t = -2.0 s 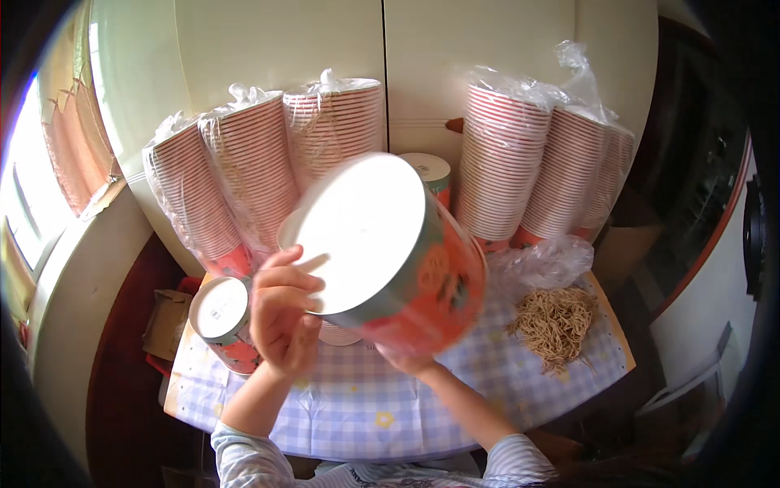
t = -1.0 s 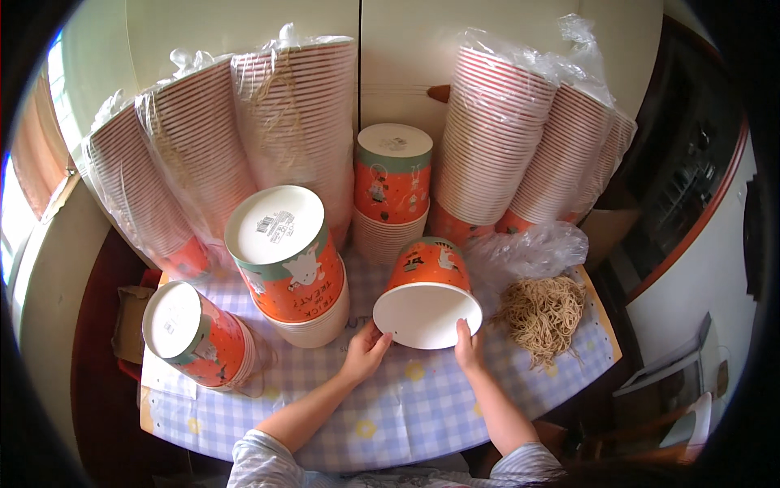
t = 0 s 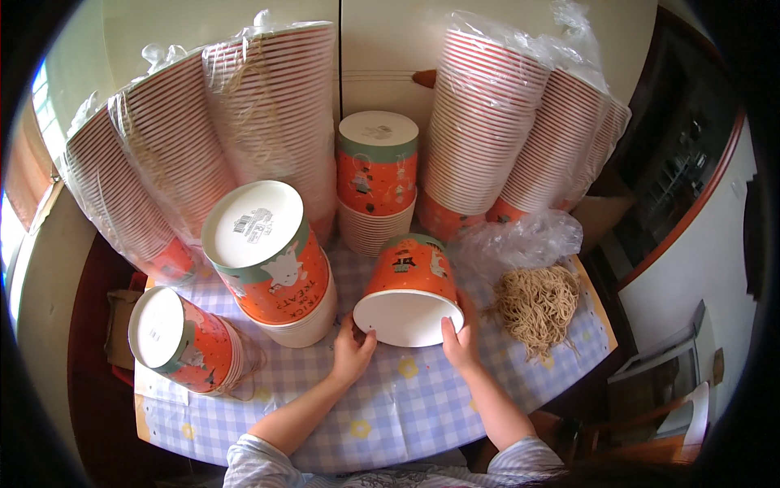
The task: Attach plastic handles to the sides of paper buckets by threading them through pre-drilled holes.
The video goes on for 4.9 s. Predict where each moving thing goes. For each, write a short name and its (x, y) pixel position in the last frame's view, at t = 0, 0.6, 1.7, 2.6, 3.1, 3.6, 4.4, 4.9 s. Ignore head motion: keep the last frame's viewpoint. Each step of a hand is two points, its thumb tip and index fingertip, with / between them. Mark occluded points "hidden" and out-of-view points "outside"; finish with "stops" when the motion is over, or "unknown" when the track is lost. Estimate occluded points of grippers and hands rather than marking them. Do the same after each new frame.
orange paper bucket: (409, 293) (413, 290) (398, 289) (387, 287) stops
piece of tan twine: hidden hidden (484, 311) (426, 369) (418, 309) (415, 295) (411, 299) (412, 303)
left hand: (372, 330)/(361, 310) (376, 343)/(358, 315) (382, 349)/(380, 325) (397, 358)/(403, 342) (419, 319)/(404, 295) (416, 323)/(408, 299) (409, 305)/(412, 302) (402, 302)/(407, 298)
right hand: (444, 318)/(456, 290) (480, 300)/(479, 290) (459, 314)/(457, 315) (377, 408)/(371, 404) (420, 307)/(423, 301) (423, 291)/(422, 286) (418, 295)/(418, 290) (419, 308)/(418, 286)

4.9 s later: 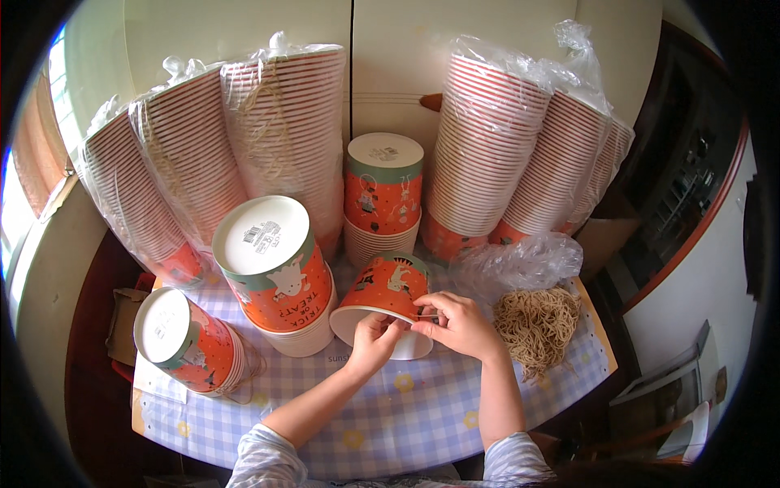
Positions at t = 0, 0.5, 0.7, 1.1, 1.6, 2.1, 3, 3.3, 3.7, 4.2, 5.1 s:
orange paper bucket: (383, 300) (382, 305) (373, 322) (368, 342) stops
piece of tan twine: (412, 320) (408, 317) (414, 325) (412, 344) (420, 350) (429, 347) (418, 343) (413, 342) (411, 332) stops
left hand: (403, 318)/(408, 315) (398, 324)/(400, 321) (402, 334)/(403, 331) (403, 348)/(406, 351) (409, 351)/(413, 339) (422, 358)/(422, 352) (406, 343)/(397, 339) (408, 346)/(396, 335) (407, 343)/(392, 327) (404, 347)/(404, 339) (402, 343)/(404, 336)
right hand: (418, 324)/(419, 303) (426, 319)/(426, 294) (428, 322)/(426, 293) (419, 344)/(417, 314) (432, 352)/(431, 338) (448, 345)/(436, 345) (424, 366)/(429, 362) (413, 353)/(416, 338) (416, 340)/(418, 333) stops

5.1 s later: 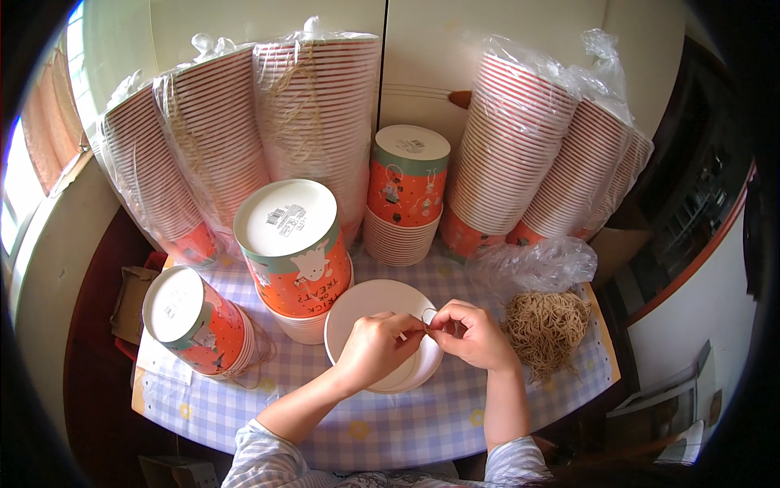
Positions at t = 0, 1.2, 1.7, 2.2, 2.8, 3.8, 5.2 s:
piece of tan twine: (428, 321) (428, 328) (428, 329) (431, 336) (431, 343) (426, 316) (425, 325)
left hand: (417, 336)/(419, 329) (415, 337)/(417, 318) (417, 341)/(420, 313) (421, 343)/(419, 314) (419, 347)/(422, 316) (420, 327)/(414, 302) (421, 329)/(416, 307)

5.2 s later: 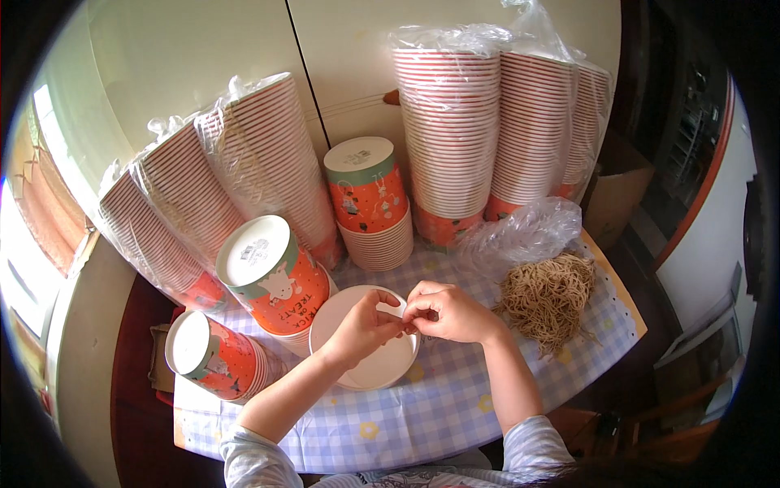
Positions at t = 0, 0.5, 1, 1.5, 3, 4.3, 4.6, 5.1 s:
piece of tan twine: (403, 321) (403, 328) (413, 330) (415, 327) (396, 326) (399, 337) (404, 335) (392, 329)
left hand: (400, 325)/(395, 305) (400, 330)/(398, 310) (405, 327)/(399, 309) (408, 334)/(404, 317) (385, 320)/(388, 323) (391, 334)/(403, 332) (404, 347)/(407, 338) (375, 323)/(384, 327)
right hand: (415, 323)/(407, 319) (417, 337)/(407, 332) (421, 331)/(420, 323) (429, 324)/(425, 315) (401, 349)/(407, 320) (402, 329)/(403, 323) stops

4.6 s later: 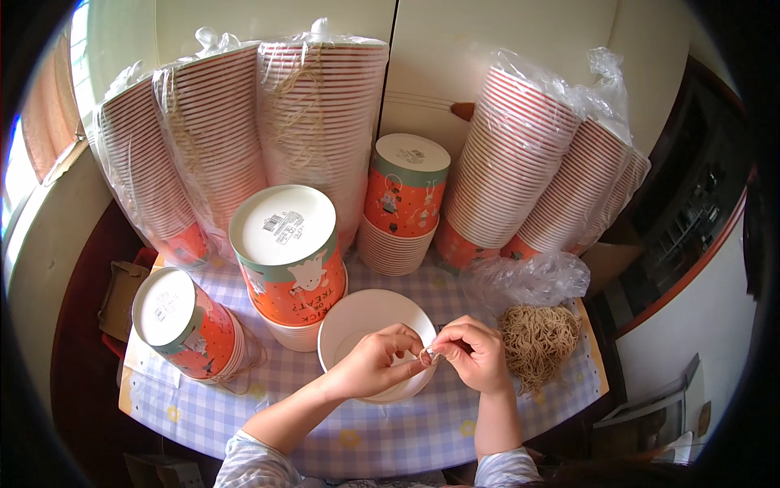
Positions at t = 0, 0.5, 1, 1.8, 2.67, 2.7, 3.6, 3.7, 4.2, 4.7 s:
piece of tan twine: (428, 354) (419, 346) (418, 339) (426, 355) (425, 358) (425, 358) (423, 356) stops
left hand: (424, 365)/(426, 356) (406, 338)/(410, 342) (397, 335)/(395, 338) (416, 352)/(411, 348) (418, 351)/(419, 355) (417, 351)/(420, 355) (412, 350)/(414, 353) (411, 350)/(414, 353) (409, 352)/(409, 355) (405, 349)/(403, 356)
right hand: (433, 344)/(438, 340) (429, 346)/(431, 341) (440, 339)/(442, 338) (433, 347)/(430, 342) (427, 357)/(427, 348) stops

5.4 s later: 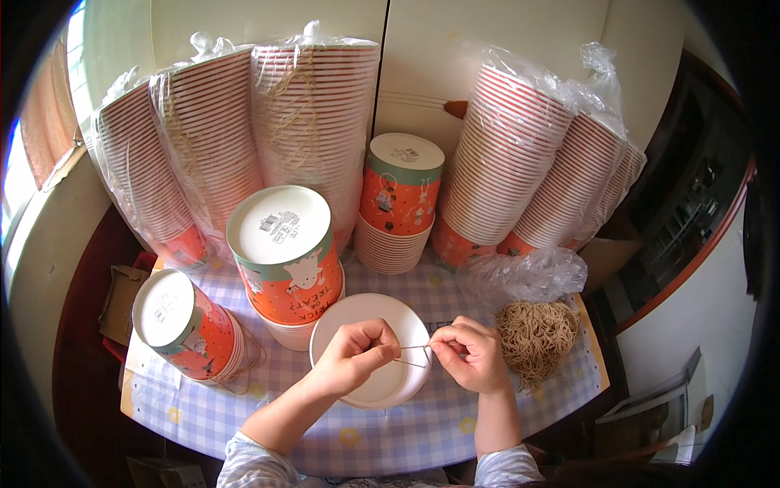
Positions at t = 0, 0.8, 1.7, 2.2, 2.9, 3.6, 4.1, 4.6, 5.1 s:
piece of tan twine: (416, 350) (453, 369) (415, 386) (414, 386) (409, 406) (399, 416) (393, 414) (398, 410) (401, 425)
left hand: (396, 346)/(396, 351) (406, 404)/(405, 388) (385, 394)/(388, 389) (407, 427)/(408, 426) (418, 379)/(420, 381) (421, 349)/(420, 352) (416, 350)/(414, 353) outside outside
right hand: (432, 345)/(432, 340) (487, 367)/(489, 365) (408, 438)/(403, 439) (402, 439)/(402, 435) (389, 482)/(394, 480) outside outside outside outside

